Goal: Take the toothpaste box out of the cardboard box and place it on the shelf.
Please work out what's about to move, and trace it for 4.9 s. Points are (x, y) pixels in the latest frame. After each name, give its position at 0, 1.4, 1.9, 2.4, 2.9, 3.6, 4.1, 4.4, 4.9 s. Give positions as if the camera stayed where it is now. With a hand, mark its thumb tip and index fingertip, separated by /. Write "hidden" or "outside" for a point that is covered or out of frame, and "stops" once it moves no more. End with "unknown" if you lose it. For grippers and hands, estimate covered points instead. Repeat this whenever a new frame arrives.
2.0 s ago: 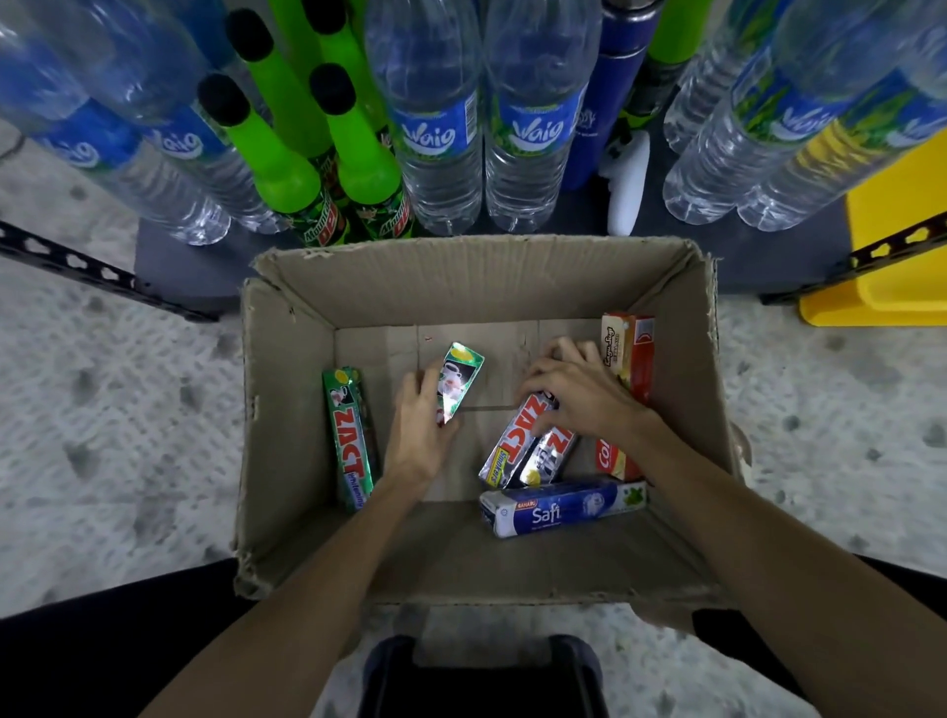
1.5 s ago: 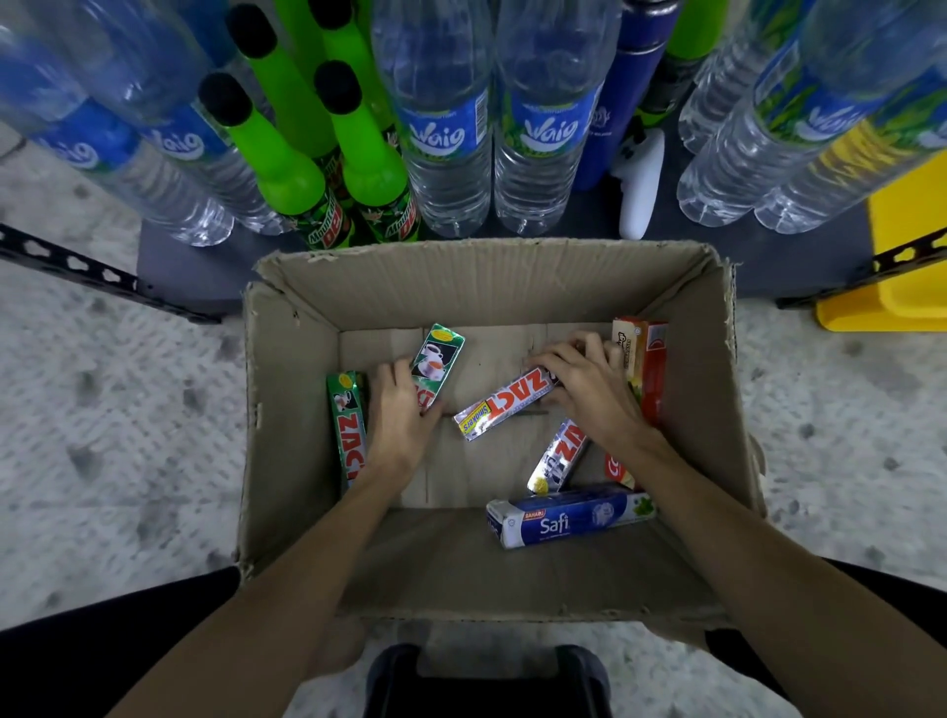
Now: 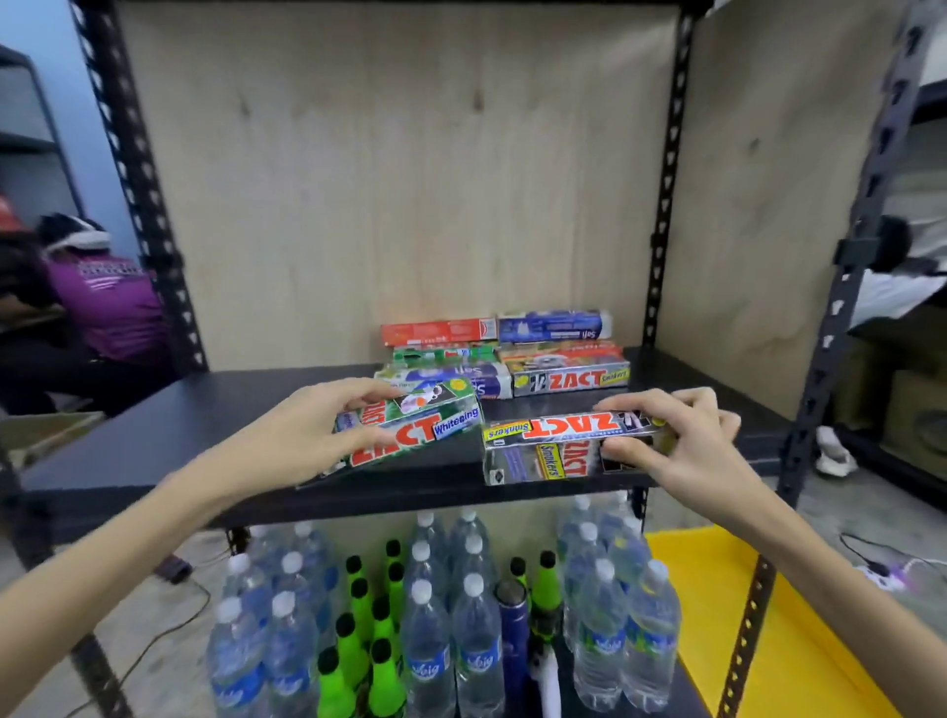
green Zact Whitening toothpaste box: (410, 425) (440, 339) stops
silver Zact Smokers toothpaste box: (568, 446) (549, 337) stops
green Zact Whitening toothpaste box: outside outside outside outside outside outside outside (386, 678) (390, 461)
blue Safi toothpaste box: outside outside outside outside outside outside outside (505, 703) (562, 438)
left hand: (395, 433)/(405, 390) (472, 337)/(448, 300) (468, 530)/(453, 475) outside outside outside outside outside/(355, 682) (346, 466)/(361, 439)
right hand: (605, 444)/(604, 410) (552, 340)/(568, 308) (496, 520)/(502, 474) outside outside outside outside outside/(487, 672) (534, 462)/(538, 407)

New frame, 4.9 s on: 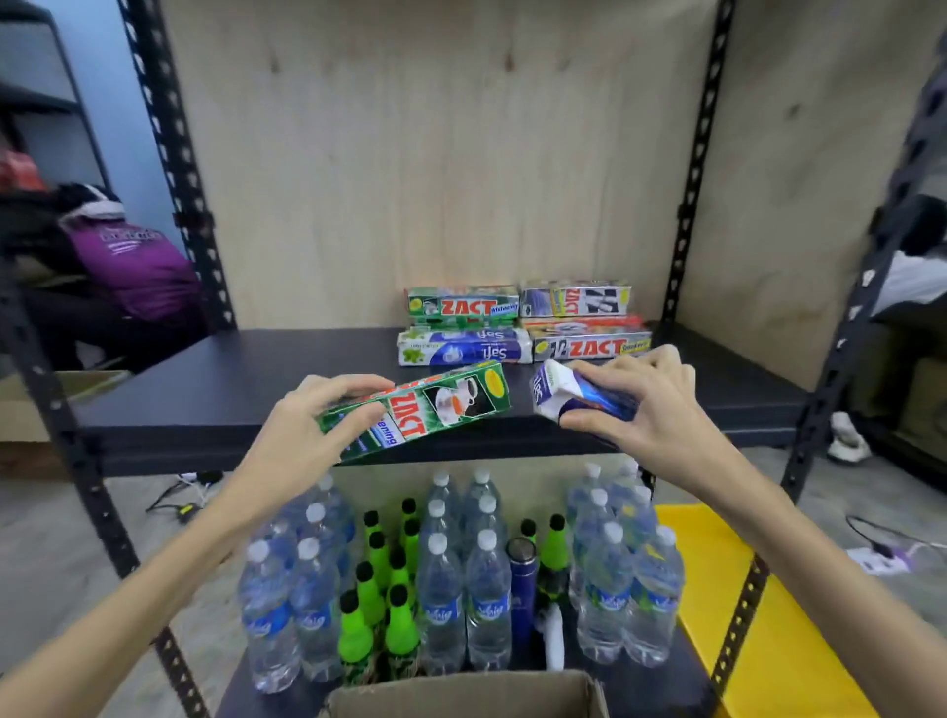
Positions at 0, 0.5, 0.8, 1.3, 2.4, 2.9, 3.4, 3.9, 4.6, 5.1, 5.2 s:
green Zact Whitening toothpaste box: (419, 410) (460, 370) (476, 373) (481, 363) (466, 354) stops
blue Safi toothpaste box: (584, 394) (610, 366) (606, 365) (604, 357) stops
silver Zact Smokers toothpaste box: outside outside outside outside outside outside outside outside outside (397, 518) (399, 476)
red and cream Colgate toothpaste box: outside outside outside outside outside outside outside outside (518, 701) (565, 483) (581, 443)
left hand: (379, 410)/(393, 387) (435, 350)/(441, 350) (468, 372)/(458, 354) (473, 361)/(462, 338) outside/(469, 674) outside outside outside outside/(398, 714) (367, 544)/(368, 494) (372, 502)/(374, 452)
right hand: (559, 411)/(562, 364) (554, 372)/(552, 334) (547, 370)/(547, 332) (549, 365)/(553, 327) outside/(570, 681) outside outside outside outside/(532, 669) (585, 507)/(579, 444) (603, 465)/(594, 405)

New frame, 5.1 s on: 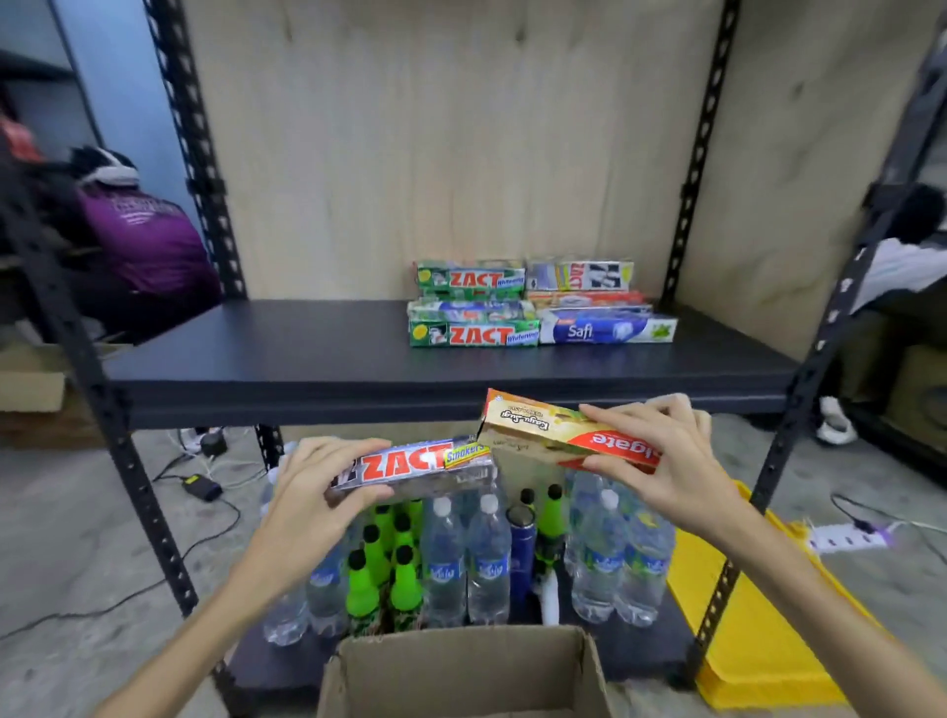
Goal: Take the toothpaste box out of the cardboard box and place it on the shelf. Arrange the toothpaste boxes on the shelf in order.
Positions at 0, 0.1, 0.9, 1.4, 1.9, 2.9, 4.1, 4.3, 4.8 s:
silver Zact Smokers toothpaste box: (413, 466) (417, 424) (488, 326) (488, 325) (480, 328) (456, 327) (277, 317) (274, 311) (283, 308)
red and cream Colgate toothpaste box: (571, 434) (585, 399) (600, 352) (602, 353) (604, 351) (613, 356) stops
left hand: (386, 488)/(386, 445) (392, 449)/(392, 406) (471, 348)/(469, 308) (479, 347)/(465, 306) (458, 335)/(450, 317) (433, 347)/(428, 317) (272, 310)/(279, 325) (290, 323)/(278, 319) (242, 313)/(233, 298)
right hand: (589, 457)/(584, 401) (606, 418)/(599, 364) (622, 339)/(609, 313) (621, 339)/(614, 310) (612, 345)/(613, 315) (500, 322)/(507, 311) (296, 316)/(328, 336) (303, 327)/(292, 340) (315, 310)/(337, 293)

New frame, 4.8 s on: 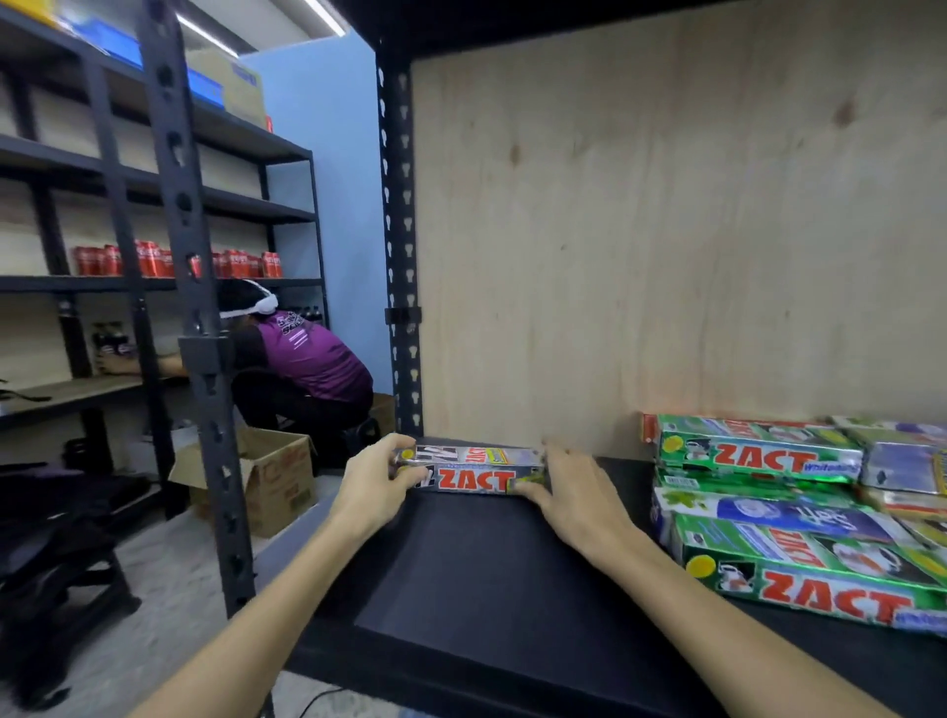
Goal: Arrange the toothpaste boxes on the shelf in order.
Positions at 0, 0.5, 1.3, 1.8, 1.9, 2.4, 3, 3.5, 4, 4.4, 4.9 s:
silver Zact Smokers toothpaste box: (472, 469) (480, 442) stops
left hand: (423, 471)/(414, 447) (439, 439)/(425, 423) (485, 481)/(453, 429) (662, 536)/(626, 478) (735, 531)/(698, 478) outside outside outside outside outside outside
right hand: (514, 477)/(541, 451) (512, 455)/(535, 411) (523, 472)/(554, 436) (733, 543)/(760, 475) (841, 536)/(871, 478) outside outside outside outside outside outside

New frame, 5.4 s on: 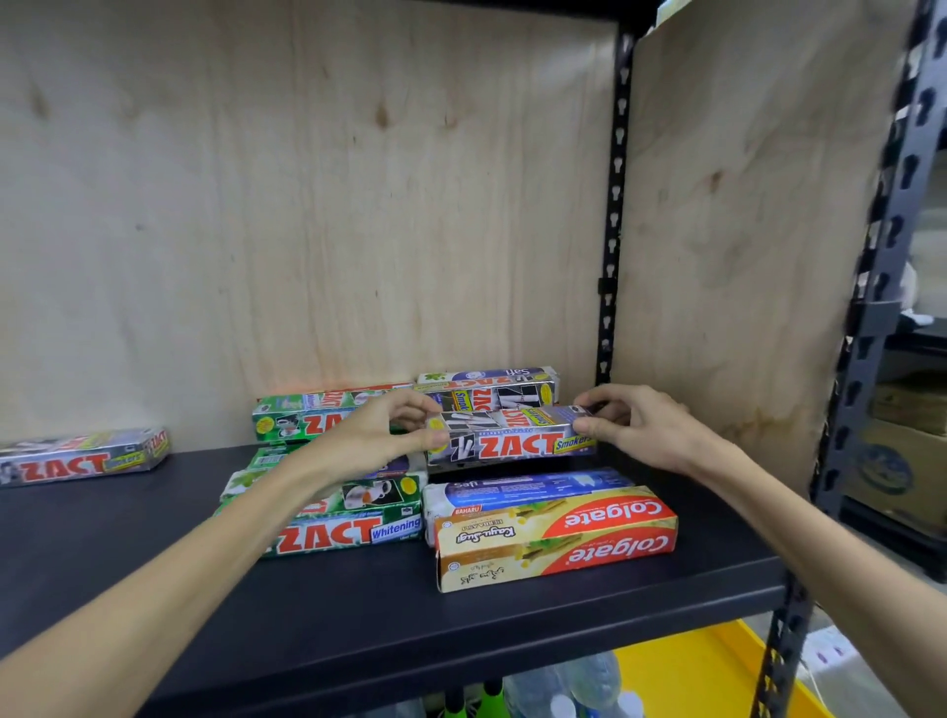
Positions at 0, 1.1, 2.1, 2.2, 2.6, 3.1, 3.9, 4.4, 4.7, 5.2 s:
silver Zact Smokers toothpaste box: (488, 397) (488, 397) (488, 397) (488, 397) (488, 397) (488, 397) (488, 397) (488, 402) (488, 395) (314, 442)
silver Zact Smokers toothpaste box: (511, 437) (43, 496) (54, 479) stops
left hand: (450, 438)/(445, 413) outside outside outside outside (140, 499)/(107, 447) (321, 478)/(328, 461) (454, 398)/(439, 362) (442, 388)/(441, 371) (211, 437)/(229, 445)
right hand: (573, 416)/(578, 399) (83, 487)/(116, 466) (96, 478)/(139, 455) (81, 484)/(143, 441) (57, 499)/(161, 431) (204, 480)/(280, 400) (484, 454)/(504, 421) (524, 409)/(547, 386) (544, 382)/(558, 367) (376, 421)/(395, 416)

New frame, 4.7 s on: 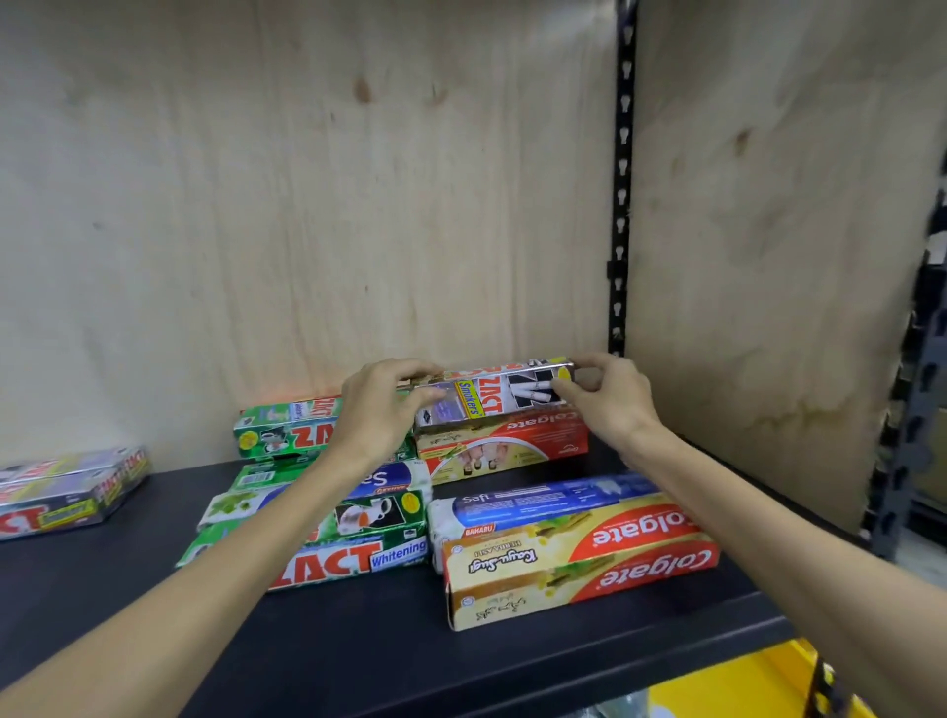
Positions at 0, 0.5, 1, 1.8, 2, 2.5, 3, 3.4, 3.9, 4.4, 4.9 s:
green Zact Whitening toothpaste box: (311, 428) (311, 428) (311, 428) (311, 428) (311, 428) (311, 428) (311, 428) (311, 428) (311, 428) (372, 408) (538, 457)
silver Zact Smokers toothpaste box: (493, 394) (308, 456) (28, 667) outside outside outside outside outside stops
left hand: (443, 389)/(440, 370) (173, 464)/(195, 472) outside outside outside outside outside outside (201, 458)/(197, 443) (302, 408)/(302, 412) (463, 426)/(457, 417)
right hand: (555, 378)/(568, 360) (368, 434)/(391, 426) (26, 714)/(136, 704) outside outside/(24, 505) outside/(70, 503) outside/(71, 500) (1, 581)/(80, 497) (374, 425)/(413, 385) (429, 388)/(444, 392) (613, 383)/(608, 416)

